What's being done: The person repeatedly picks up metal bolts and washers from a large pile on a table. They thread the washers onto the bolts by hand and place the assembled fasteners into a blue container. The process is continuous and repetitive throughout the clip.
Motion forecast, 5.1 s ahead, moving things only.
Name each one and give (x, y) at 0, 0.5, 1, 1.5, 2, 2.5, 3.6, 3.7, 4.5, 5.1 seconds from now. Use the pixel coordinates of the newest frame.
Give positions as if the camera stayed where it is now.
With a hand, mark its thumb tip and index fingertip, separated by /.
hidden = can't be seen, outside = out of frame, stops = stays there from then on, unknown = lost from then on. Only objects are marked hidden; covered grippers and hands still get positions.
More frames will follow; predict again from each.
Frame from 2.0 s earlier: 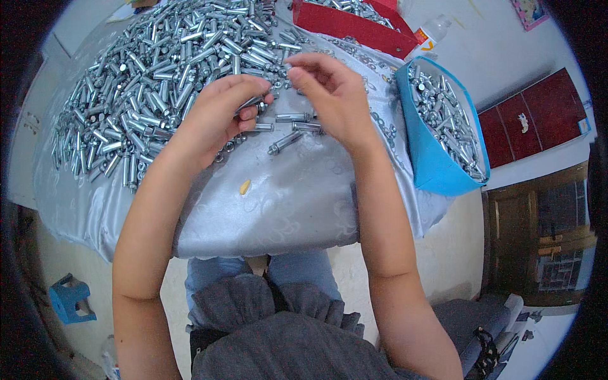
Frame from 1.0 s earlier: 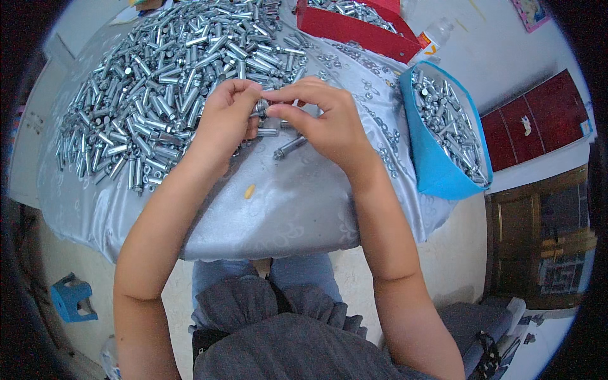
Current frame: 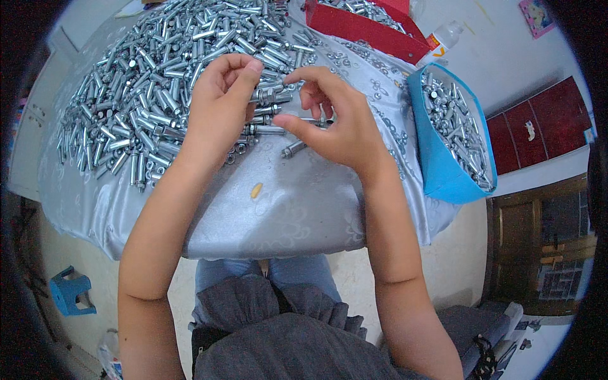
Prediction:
steel expansion bolt: (260, 96) (266, 105) (264, 104) (270, 106) (281, 154) (293, 208) (176, 182) stops
steel hex nut: (271, 95) (278, 105) (275, 104) (281, 105) (289, 162) (298, 220) (182, 182) stops
left hand: (258, 64)/(258, 68) (268, 74)/(268, 78) (269, 73)/(270, 78) (273, 77)/(273, 81) (271, 74)/(270, 66) (296, 217)/(290, 218) (186, 90)/(184, 73) (186, 90)/(184, 73) (184, 93)/(191, 71) (195, 88)/(191, 75)
right hand: (285, 115)/(294, 87) (287, 115)/(292, 99) (279, 124)/(290, 101) (280, 121)/(290, 104) (284, 93)/(288, 127) (377, 52)/(365, 77) (333, 110)/(343, 113) unknown

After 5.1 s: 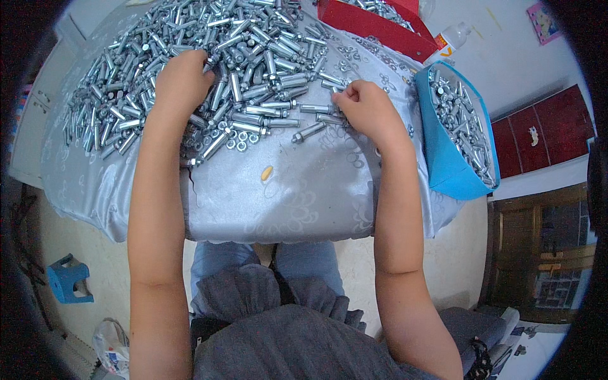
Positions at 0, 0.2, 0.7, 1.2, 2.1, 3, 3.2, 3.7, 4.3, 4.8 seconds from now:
steel bolt: hidden hidden hidden (202, 52) (204, 76) (212, 27) (263, 49) (281, 68) (293, 80) (290, 73)
steel bolt sleeve: hidden hidden hidden hidden hidden (326, 85) (311, 98) (308, 96) (304, 82) (301, 73)
left hand: (207, 74)/(203, 61) (201, 71)/(199, 54) (201, 72)/(199, 55) (204, 62)/(194, 54) (187, 88)/(200, 69) (228, 31)/(213, 22) (274, 52)/(270, 45) (284, 65)/(285, 59) (296, 77)/(304, 72) (294, 68)/(303, 70)
right hand: (338, 98)/(351, 104) (337, 97)/(349, 103) (337, 98)/(349, 103) (337, 99)/(346, 104) (337, 99)/(349, 104) (328, 89)/(335, 94) (314, 94)/(314, 97) (314, 93)/(311, 98) (317, 86)/(317, 84) (321, 74)/(321, 63)

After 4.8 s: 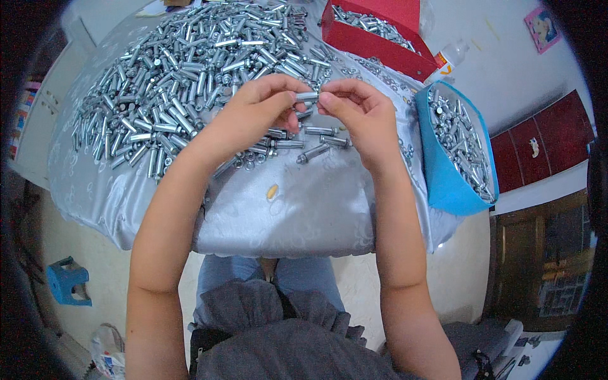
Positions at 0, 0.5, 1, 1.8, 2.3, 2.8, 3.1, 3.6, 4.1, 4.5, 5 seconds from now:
steel bolt: (296, 97) (292, 104) (285, 97) hidden hidden hidden hidden hidden hidden (299, 104) (303, 116)
steel bolt sleeve: (307, 97) (294, 104) hidden hidden hidden hidden hidden hidden hidden hidden hidden
small steel washer: hidden hidden hidden hidden hidden hidden hidden hidden hidden (306, 103) (312, 114)
left hand: (300, 92)/(309, 94) (318, 98)/(305, 120) (287, 87)/(292, 100) (294, 92)/(297, 101) (296, 92)/(297, 100) (297, 90)/(298, 101) (296, 89)/(295, 100) (296, 88)/(296, 100) (299, 87)/(300, 99) (298, 96)/(299, 110) (306, 104)/(307, 117)
right hand: (325, 98)/(326, 87) (326, 101)/(327, 89) (384, 91)/(384, 90) (352, 90)/(355, 89) (360, 88)/(361, 84) (360, 90)/(358, 86) (361, 90)/(360, 85) (364, 94)/(363, 85) (363, 89)/(366, 85) (311, 111)/(312, 102) (314, 121)/(311, 111)

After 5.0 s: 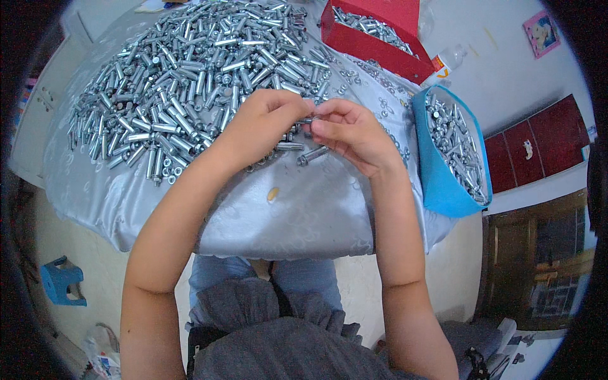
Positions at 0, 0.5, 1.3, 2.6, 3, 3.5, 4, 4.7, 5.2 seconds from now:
steel bolt: (304, 119) (304, 135) (297, 112) (278, 100) (278, 102) (280, 100) (292, 105) stops
steel bolt sleeve: hidden hidden hidden (277, 98) (278, 98) hidden hidden (295, 108) (294, 107)
small steel washer: (313, 117) (305, 135) (302, 111) (279, 109) (280, 109) hidden hidden (305, 103) (304, 106)
steel hex nut: hidden hidden hidden hidden hidden (265, 164) (302, 110) (311, 102) (304, 106)
left hand: (308, 107)/(308, 120) (323, 100)/(305, 135) (308, 78)/(302, 118) (285, 65)/(281, 92) (287, 69)/(280, 91) (294, 75)/(289, 96) (300, 80)/(294, 104) (304, 85)/(295, 118) (298, 79)/(296, 102)
right hand: (315, 124)/(311, 113) (311, 141)/(314, 126) (307, 117)/(309, 106) (291, 161)/(295, 147) (272, 169)/(264, 156) (278, 172)/(281, 160) (308, 121)/(309, 108) (310, 115)/(313, 93) (307, 111)/(305, 101)

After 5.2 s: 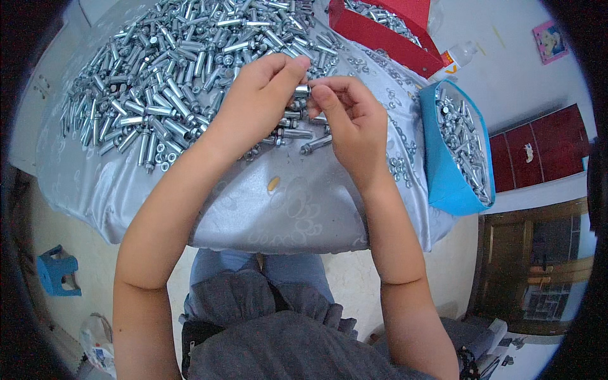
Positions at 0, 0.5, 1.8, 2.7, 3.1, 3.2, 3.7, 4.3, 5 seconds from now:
steel expansion bolt: hidden hidden hidden hidden hidden hidden hidden (189, 191) (214, 112)
steel bolt: (299, 91) (302, 93) (300, 103) (309, 113) (314, 102) (315, 99) hidden hidden hidden
steel bolt sleeve: (299, 91) (298, 93) (298, 102) (307, 113) hidden hidden hidden hidden hidden
small steel washer: (311, 91) (309, 93) (309, 106) hidden hidden hidden hidden hidden hidden
steel hex nut: (311, 90) (316, 95) (313, 107) hidden hidden hidden hidden hidden hidden
steel expansion bolt: hidden hidden hidden hidden hidden hidden hidden (190, 177) (226, 96)
left hand: (307, 61)/(302, 86) (307, 63)/(301, 90) (315, 74)/(307, 95) (321, 83)/(316, 98) (320, 75)/(317, 95) (320, 74)/(317, 93) (247, 15)/(253, 16) (136, 15)/(152, 11) (123, 29)/(132, 26)
right hand: (314, 96)/(312, 85) (319, 108)/(323, 92) (310, 117)/(322, 107) (308, 118)/(319, 132) (308, 114)/(318, 124) (313, 110)/(314, 127) (347, 135)/(354, 143) (286, 151)/(282, 128) (200, 191)/(199, 176)

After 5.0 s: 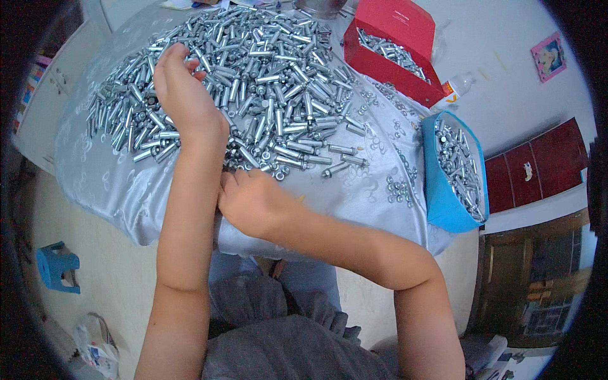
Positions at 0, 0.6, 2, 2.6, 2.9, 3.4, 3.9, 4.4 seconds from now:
steel expansion bolt: (261, 140) (305, 70) hidden hidden hidden hidden hidden hidden
steel expansion bolt: (272, 128) (323, 62) hidden hidden hidden hidden hidden hidden
steel bolt: hidden hidden hidden (227, 81) (311, 93) (317, 127) (316, 125) (317, 130)
steel bolt sleeve: (355, 130) (355, 130) (350, 131) (348, 123) (342, 123) (342, 127) (342, 130) hidden
left hand: (176, 50)/(180, 47) (192, 49)/(191, 47) (235, 105)/(224, 102) (239, 81)/(227, 80) (306, 78)/(307, 77) (340, 133)/(332, 129) (341, 131)/(326, 120) (345, 133)/(338, 132)
right hand: (232, 204)/(231, 191) (330, 65)/(325, 87) (357, 140)/(360, 132) (351, 135)/(352, 127) (350, 136)/(347, 130) (350, 138)/(349, 127) (348, 143)/(347, 130) (333, 157)/(335, 133)

